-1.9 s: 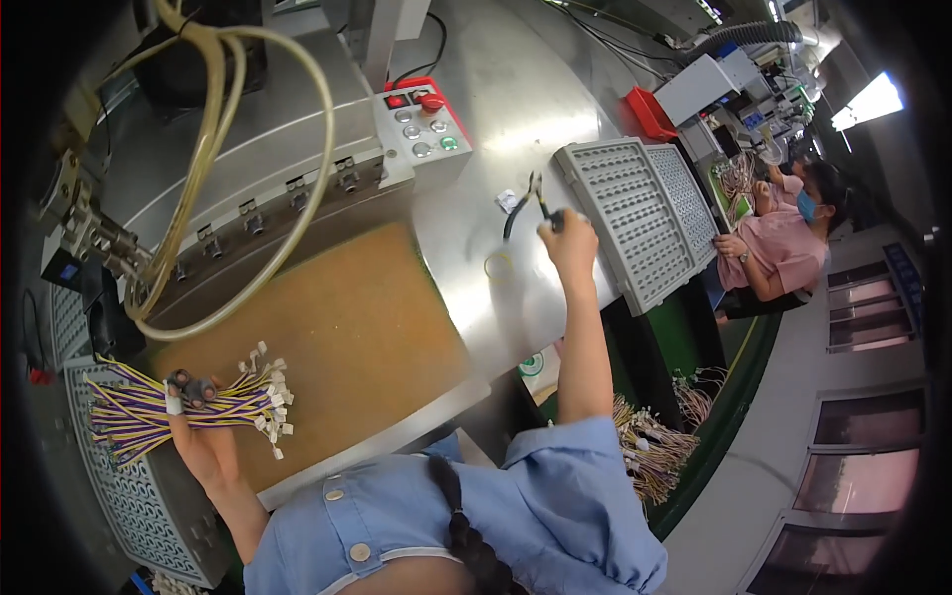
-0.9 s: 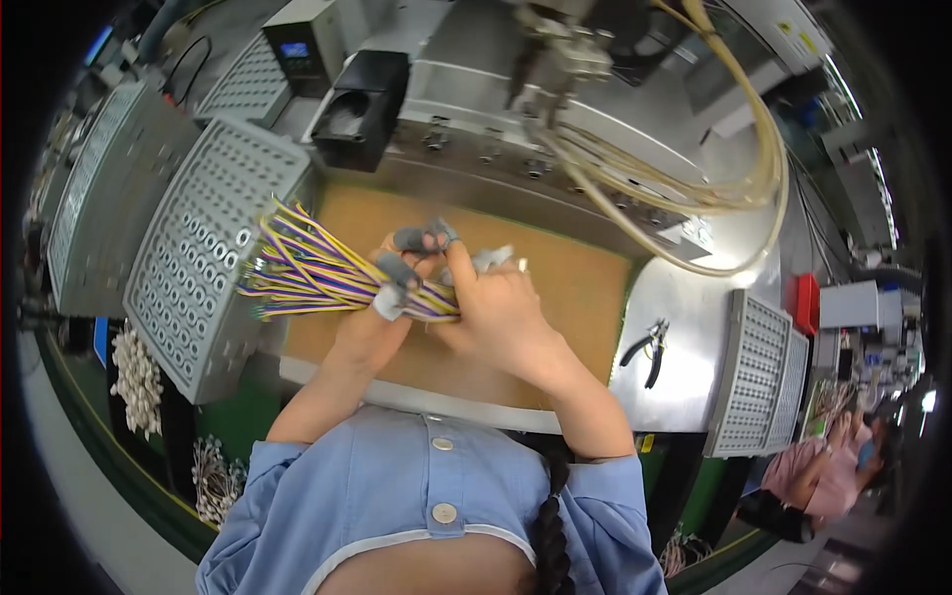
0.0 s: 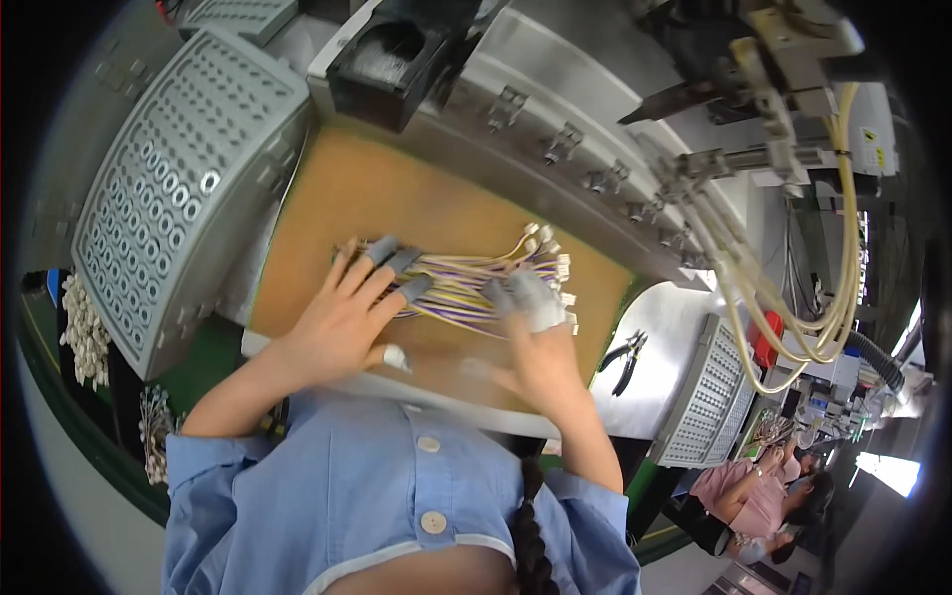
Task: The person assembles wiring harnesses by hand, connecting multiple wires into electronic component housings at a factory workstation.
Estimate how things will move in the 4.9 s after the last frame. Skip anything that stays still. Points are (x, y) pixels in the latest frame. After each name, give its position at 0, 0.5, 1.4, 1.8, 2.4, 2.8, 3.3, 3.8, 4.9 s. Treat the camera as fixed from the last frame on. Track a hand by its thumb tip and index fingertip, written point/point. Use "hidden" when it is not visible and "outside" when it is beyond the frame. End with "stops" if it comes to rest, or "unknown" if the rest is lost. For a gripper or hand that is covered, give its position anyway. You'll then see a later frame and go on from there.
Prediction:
bundle of yellow and purple wires: (454, 289) (435, 294) (438, 300) (370, 317) (445, 309) (441, 316) stops
yellow and purple wire harness: hidden hidden hidden hidden hidden (435, 229) (484, 255) (463, 318) (507, 295)
small metal component housing: (210, 181) (210, 181) (210, 181) (210, 181) (210, 181) (210, 181) (204, 173) (435, 284) (508, 255)
left hand: (399, 340)/(414, 277) (370, 361)/(379, 338) (376, 355)/(402, 323) (335, 248)/(322, 210) (359, 312)/(372, 281) (292, 287)/(294, 260) (199, 195)/(201, 174) (412, 306)/(432, 261) (379, 250)/(401, 202)
right hand: (469, 361)/(502, 288) (484, 332)/(514, 268) (477, 309)/(492, 264) (517, 72)/(531, 16) (455, 273)/(458, 208) (413, 249)/(407, 215) (478, 259)/(477, 244) (448, 322)/(471, 307) (506, 294)/(499, 267)

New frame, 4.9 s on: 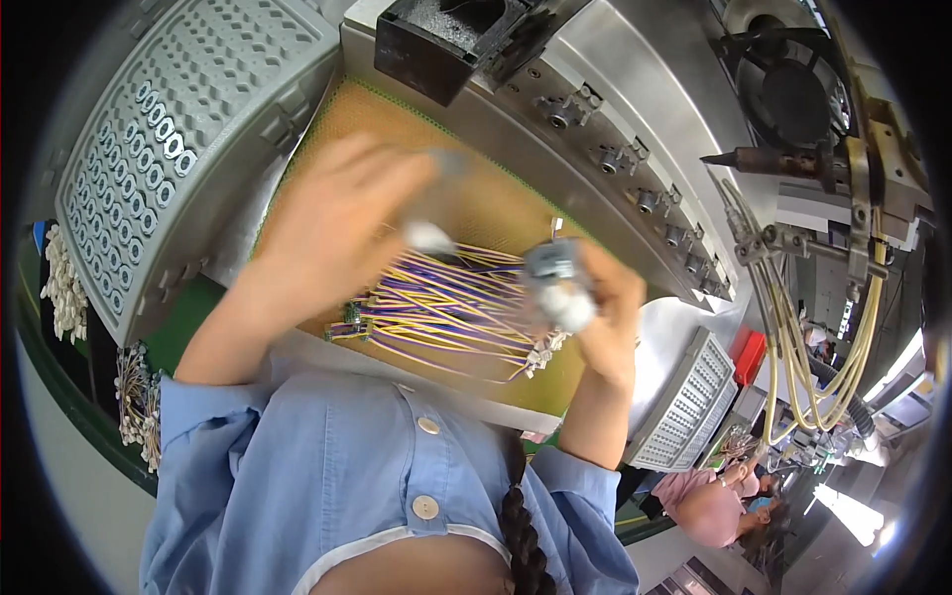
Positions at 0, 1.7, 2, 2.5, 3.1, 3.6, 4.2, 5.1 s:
yellow and purple wire harness: (541, 305) (635, 249) stops
yellow and purple wire harness: hidden hidden (502, 282) (554, 235) (542, 347) (549, 361) (613, 333) (650, 279)
small metal component housing: (552, 265) (650, 200) stops
small metal component housing: hidden hidden hidden (351, 172) (524, 290) (528, 326) (651, 304) (677, 234)
left hand: (403, 231)/(438, 182) (417, 289)/(431, 268) (125, 113)/(128, 88) (338, 196)/(356, 131) (486, 315)/(518, 263) (468, 321)/(504, 299) (460, 334)/(494, 293) (365, 303)/(366, 273)
right hand: (537, 302)/(531, 269) (494, 319)/(507, 269) (510, 266)/(495, 241) (551, 253)/(549, 223) (525, 330)/(543, 328) (528, 356)/(527, 352) (646, 311)/(605, 285) (540, 279)/(552, 254)

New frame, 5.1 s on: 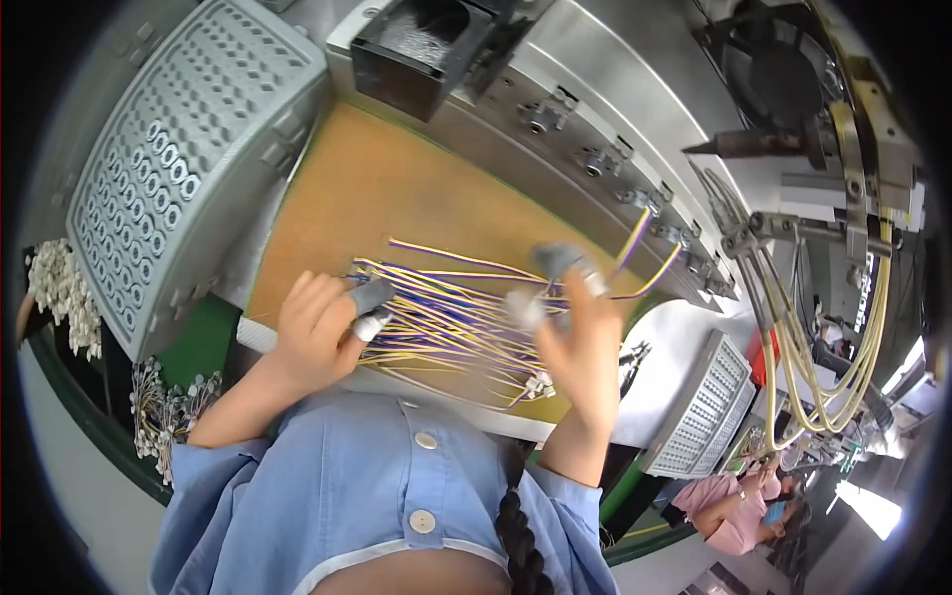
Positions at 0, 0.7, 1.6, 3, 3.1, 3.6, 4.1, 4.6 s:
yellow and purple wire harness: hidden hidden (551, 377) (577, 389) (594, 381) (640, 332) (659, 318) (659, 318)
small metal component housing: hidden (150, 134) (524, 333) (582, 349) (603, 333) (675, 322) (704, 276) (704, 276)
left hand: (368, 322)/(367, 293) (142, 144)/(138, 117) (480, 345)/(503, 305) (520, 323)/(555, 307) (524, 312)/(557, 298) (476, 279)/(496, 264) (342, 259)/(367, 223) (160, 188)/(158, 149)
right hand: (540, 292)/(552, 267) (498, 286)/(471, 242) (511, 363)/(551, 365) (545, 356)/(536, 329) (583, 352)/(559, 317) (705, 321)/(661, 291) (667, 341)/(660, 329) (460, 275)/(452, 226)

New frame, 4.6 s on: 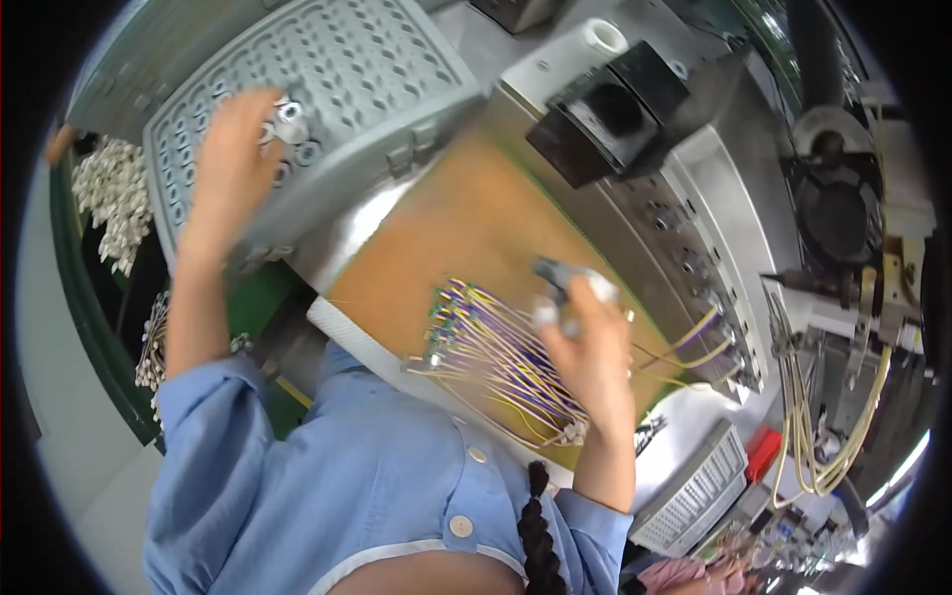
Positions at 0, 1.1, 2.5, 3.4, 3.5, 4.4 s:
yellow and purple wire harness: hidden (606, 410) (707, 381) (710, 398) stops
yellow and purple wire harness: hidden hidden (581, 287) (564, 265) (566, 274) (574, 303)
small metal component housing: (275, 119) (601, 369) (717, 388) (744, 377) (744, 377) hidden
left hand: (265, 136)/(277, 97) (562, 372)/(586, 350) (497, 306)/(521, 301) (467, 220)/(478, 204) (473, 248)/(478, 225) (319, 142)/(328, 81)
right hand: (544, 311)/(551, 267) (590, 398)/(609, 403) (738, 400)/(726, 367) (731, 421)/(750, 408) (709, 432)/(721, 410) (562, 296)/(564, 284)

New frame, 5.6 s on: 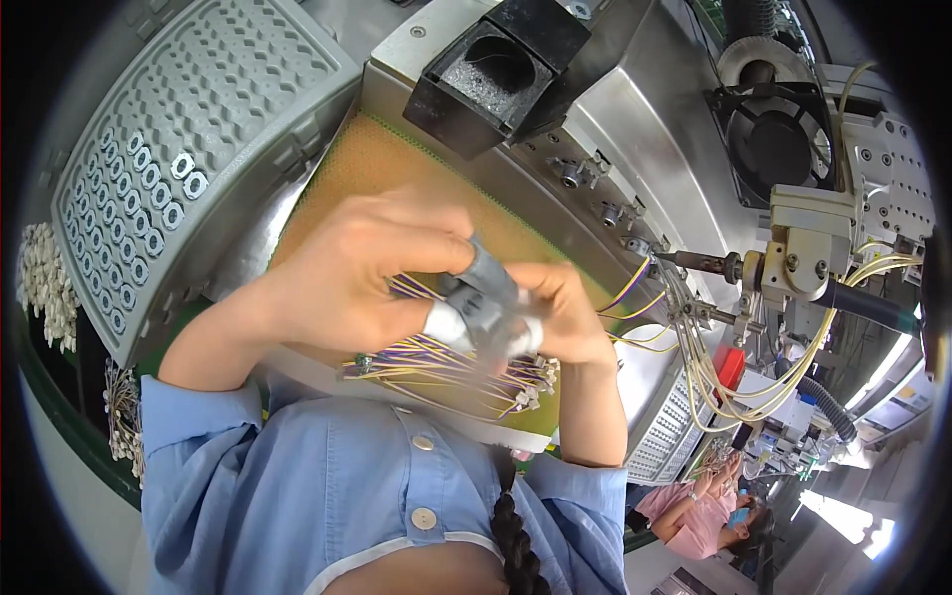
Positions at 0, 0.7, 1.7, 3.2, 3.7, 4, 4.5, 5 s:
yellow and purple wire harness: (498, 342) (527, 289) (551, 220) stops
yellow and purple wire harness: hidden hidden hidden (504, 360) (523, 376) (522, 373) (570, 299) (554, 307)
small metal component housing: (483, 308) (558, 241) (576, 171) stops
small metal component housing: hidden hidden hidden (489, 313) (505, 342) (518, 330) (597, 276) (575, 278)
left hand: (430, 299)/(467, 278) (395, 279)/(411, 257) (421, 311)/(443, 302) (446, 330)/(475, 284) (445, 328)/(479, 309) (463, 321)/(491, 293) (421, 333)/(444, 321) (400, 276)/(415, 255)
right hand: (478, 327)/(468, 305) (580, 254)/(522, 236) (597, 211)/(542, 190) (491, 346)/(516, 346) (499, 351)/(505, 352) (506, 351)/(489, 322) (569, 284)/(545, 262) (506, 313)/(525, 271)

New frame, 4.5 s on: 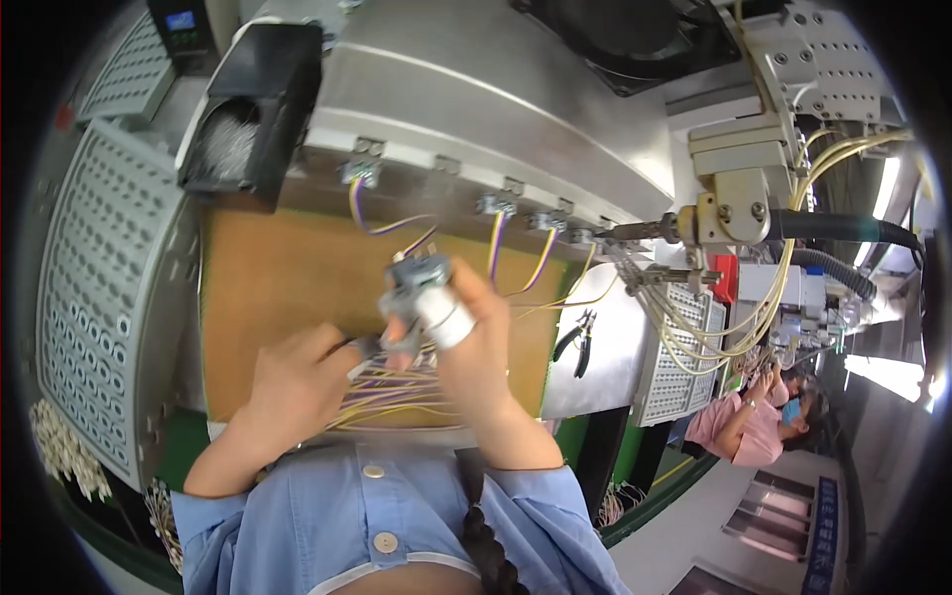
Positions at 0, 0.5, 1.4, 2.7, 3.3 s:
yellow and purple wire harness: (409, 305) (420, 313) (410, 278) (407, 249) (407, 249)
yellow and purple wire harness: hidden hidden hidden (405, 341) (423, 403)
small metal component housing: (421, 271) (415, 278) (420, 227) (425, 190) (425, 190)
small metal component housing: hidden hidden hidden (190, 318) (388, 380)
left hand: (337, 377)/(349, 359) (285, 337)/(288, 314) (313, 370)/(319, 361) (173, 327)/(161, 279) (347, 386)/(363, 363)
right hand: (416, 286)/(394, 270) (373, 339)/(380, 287) (435, 229)/(390, 238) (387, 341)/(390, 332) (405, 401)/(424, 389)

